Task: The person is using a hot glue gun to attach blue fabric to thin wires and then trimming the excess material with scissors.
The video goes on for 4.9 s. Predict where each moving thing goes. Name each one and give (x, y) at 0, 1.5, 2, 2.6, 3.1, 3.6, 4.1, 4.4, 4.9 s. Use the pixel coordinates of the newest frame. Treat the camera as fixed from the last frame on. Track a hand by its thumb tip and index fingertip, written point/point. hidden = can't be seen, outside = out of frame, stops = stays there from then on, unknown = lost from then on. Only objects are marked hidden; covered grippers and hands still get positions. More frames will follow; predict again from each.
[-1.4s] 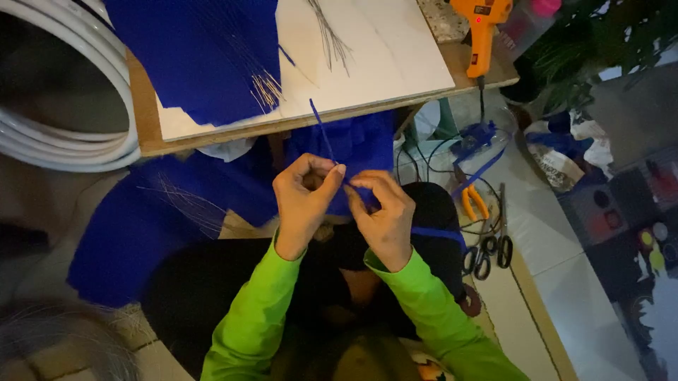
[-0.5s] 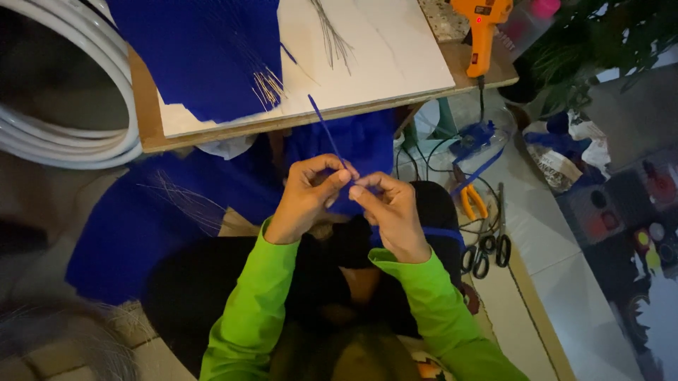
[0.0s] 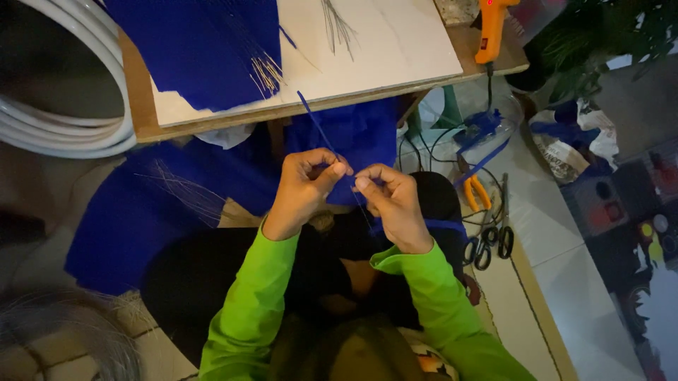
orange hot glue gun: (493, 15) (493, 15) (493, 15) (438, 159) (396, 190) (398, 192) (395, 196) stops
thin wire wrapped in blue fabric: (339, 161) (345, 167) (338, 160) (309, 147) (320, 148) stops
long blue fabric strip: (432, 224) (441, 224) (388, 221) stops
left hand: (345, 163)/(341, 178) (347, 171)/(347, 174) (341, 162)/(341, 162) (310, 146)/(310, 151) (323, 151)/(323, 154) stops
right hand: (359, 180)/(358, 182) (366, 182)/(361, 186) (493, 51)/(525, 29) (419, 168)/(422, 177) (390, 205)/(406, 201) (386, 207)/(410, 205) (381, 203)/(410, 222) (379, 205)/(410, 221) (384, 208)/(412, 220)

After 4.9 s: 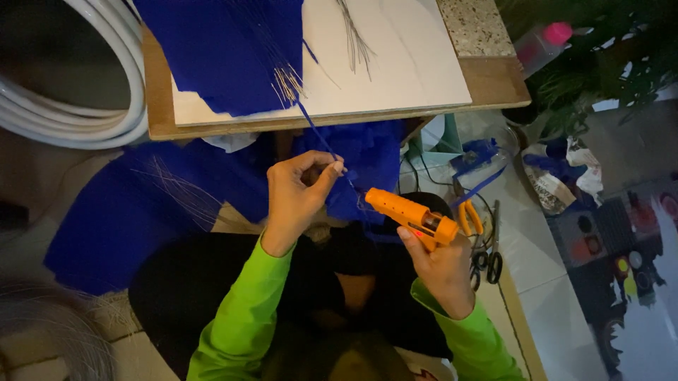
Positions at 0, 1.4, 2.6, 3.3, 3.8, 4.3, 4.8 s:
orange hot glue gun: (413, 218) (593, 53) (498, 38) stops
thin wire wrapped in blue fabric: (338, 162) (336, 162) (323, 166) (340, 171) (342, 162) (348, 166) (352, 164)
long blue fabric strip: (388, 238) (388, 238) (436, 241) (442, 243) (421, 236) stops
left hand: (338, 161)/(340, 164) (338, 165)/(336, 163) (328, 166)/(322, 170) (344, 172)/(338, 175) (342, 161)/(339, 169) (354, 167)/(352, 165) (356, 163)/(346, 167)
right hand: (394, 226)/(420, 239) (571, 61)/(579, 57) (368, 179)/(363, 173) (358, 178)/(353, 192) (371, 171)/(365, 185) (378, 174)/(369, 191) (381, 178)/(367, 195)

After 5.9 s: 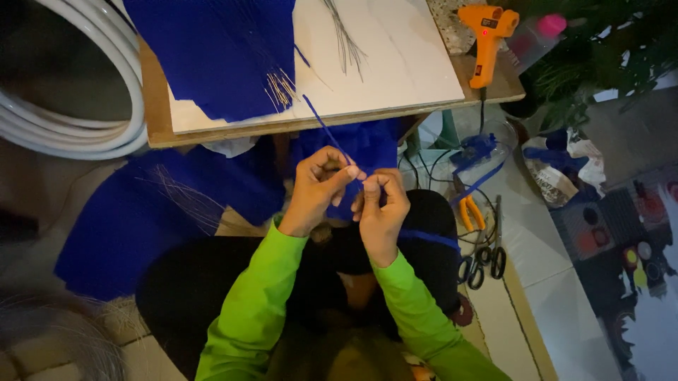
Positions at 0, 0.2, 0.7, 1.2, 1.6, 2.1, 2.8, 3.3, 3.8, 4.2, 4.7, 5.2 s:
left hand: (356, 169)/(349, 169) (358, 171)/(355, 161) (358, 174)/(353, 173) (356, 168)/(350, 171) (361, 168)/(360, 160) (360, 170)/(355, 172) (359, 169)/(352, 170) (360, 175)/(360, 164) (353, 172)/(349, 171) stops

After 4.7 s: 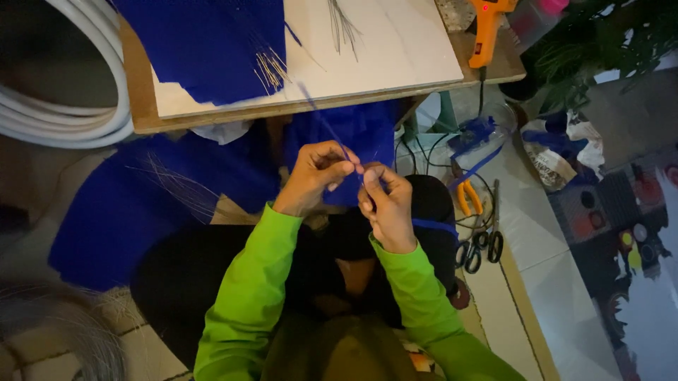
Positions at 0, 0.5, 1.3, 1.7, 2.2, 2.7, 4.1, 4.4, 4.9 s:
thin wire wrapped in blue fabric: (351, 163) (351, 158) (353, 150) (353, 156) (344, 150) (353, 159) (344, 168) (352, 169) (353, 180)
long blue fabric strip: (424, 223) (423, 226) (423, 223) (426, 225) (422, 225) (427, 223) (395, 215) (443, 217) (442, 221)
left hand: (355, 165)/(353, 161) (358, 159)/(350, 161) (357, 153)/(353, 152) (348, 152)/(350, 132) (350, 148)/(345, 142) (354, 163)/(353, 167) (344, 163)/(343, 168) (360, 174)/(354, 176) (358, 179)/(350, 183)
right hand: (370, 171)/(363, 179) (369, 166)/(363, 178) (358, 167)/(361, 168) (358, 175)/(359, 179) (353, 178)/(354, 182) (361, 174)/(357, 176) (425, 206)/(404, 187) (362, 177)/(343, 184) (357, 194)/(360, 195)

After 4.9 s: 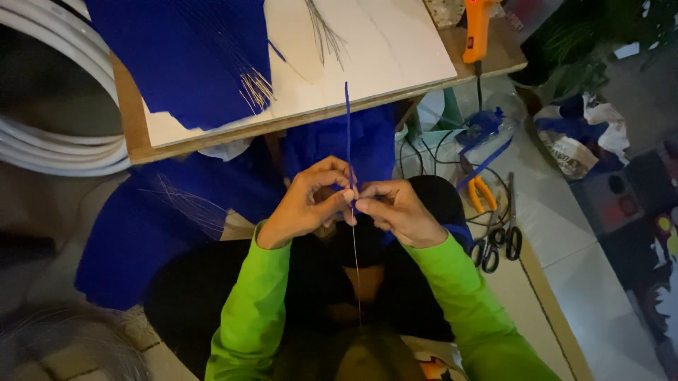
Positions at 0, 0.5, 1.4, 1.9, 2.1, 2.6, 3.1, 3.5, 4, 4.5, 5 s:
orange hot glue gun: (478, 15) (478, 15) (478, 15) (478, 15) (478, 15) (478, 15) (478, 15) (478, 15) (478, 15) (476, 12) (534, 113)
thin wire wrapped in blue fabric: (352, 193) (353, 178) (345, 189) (338, 178) (347, 168) (381, 162) (390, 167) (392, 167) (383, 155) (351, 139) (349, 120)
long blue fabric strip: (449, 229) (438, 227) (446, 235) (456, 232) (494, 227) (547, 231) (553, 239) (538, 236) (473, 234) (456, 223) (456, 223)
left hand: (355, 192)/(347, 197) (354, 181)/(349, 179) (339, 187)/(348, 180) (336, 178)/(341, 175) (350, 168)/(351, 167) (387, 159)/(385, 160) (393, 163)/(393, 168) (406, 174)/(396, 172) (385, 160)/(377, 157) (356, 146)/(349, 143) (352, 121)/(343, 116)
right hand: (359, 205)/(362, 207) (353, 191)/(356, 193) (346, 204)/(356, 207) (344, 196)/(351, 199) (354, 185)/(358, 189) (398, 179)/(393, 182) (394, 180)/(396, 184) (388, 178)/(395, 186) (393, 167)/(393, 170) (450, 34)/(491, 15) (521, 120)/(495, 121)

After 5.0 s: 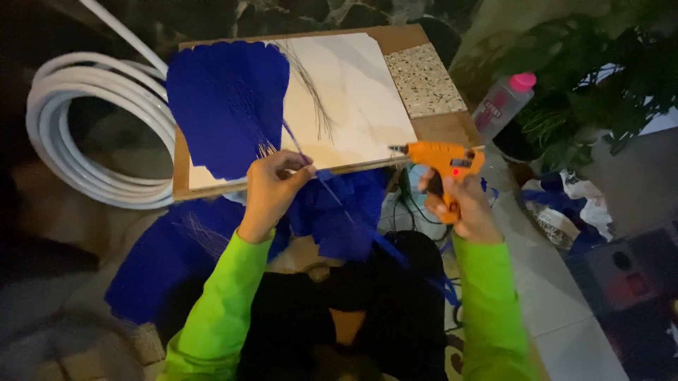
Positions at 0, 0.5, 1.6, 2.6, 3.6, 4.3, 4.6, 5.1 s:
orange hot glue gun: (447, 167) (411, 210) (406, 214) (408, 218) (408, 208) (438, 94) (435, 102) (435, 102)
thin wire wrapped in blue fabric: (314, 169) (328, 165) (339, 170) (337, 170) (336, 169) (324, 184) (325, 184) (336, 195)
long blue fabric strip: (394, 252) (394, 252) (394, 252) (394, 252) (394, 252) (394, 252) (394, 252) (372, 258)
left hand: (316, 170)/(309, 166) (329, 168)/(326, 162) (338, 170)/(336, 168) (337, 172)/(335, 167) (336, 171)/(336, 169) (328, 187)/(324, 185) (327, 188)/(326, 185) (337, 199)/(333, 195)
right hand: (446, 173)/(430, 174) (402, 217)/(401, 230) (400, 222)/(415, 227) (399, 227)/(420, 233) (420, 203)/(398, 218) (434, 106)/(438, 117) (441, 123)/(462, 122) (353, 203)/(349, 208)

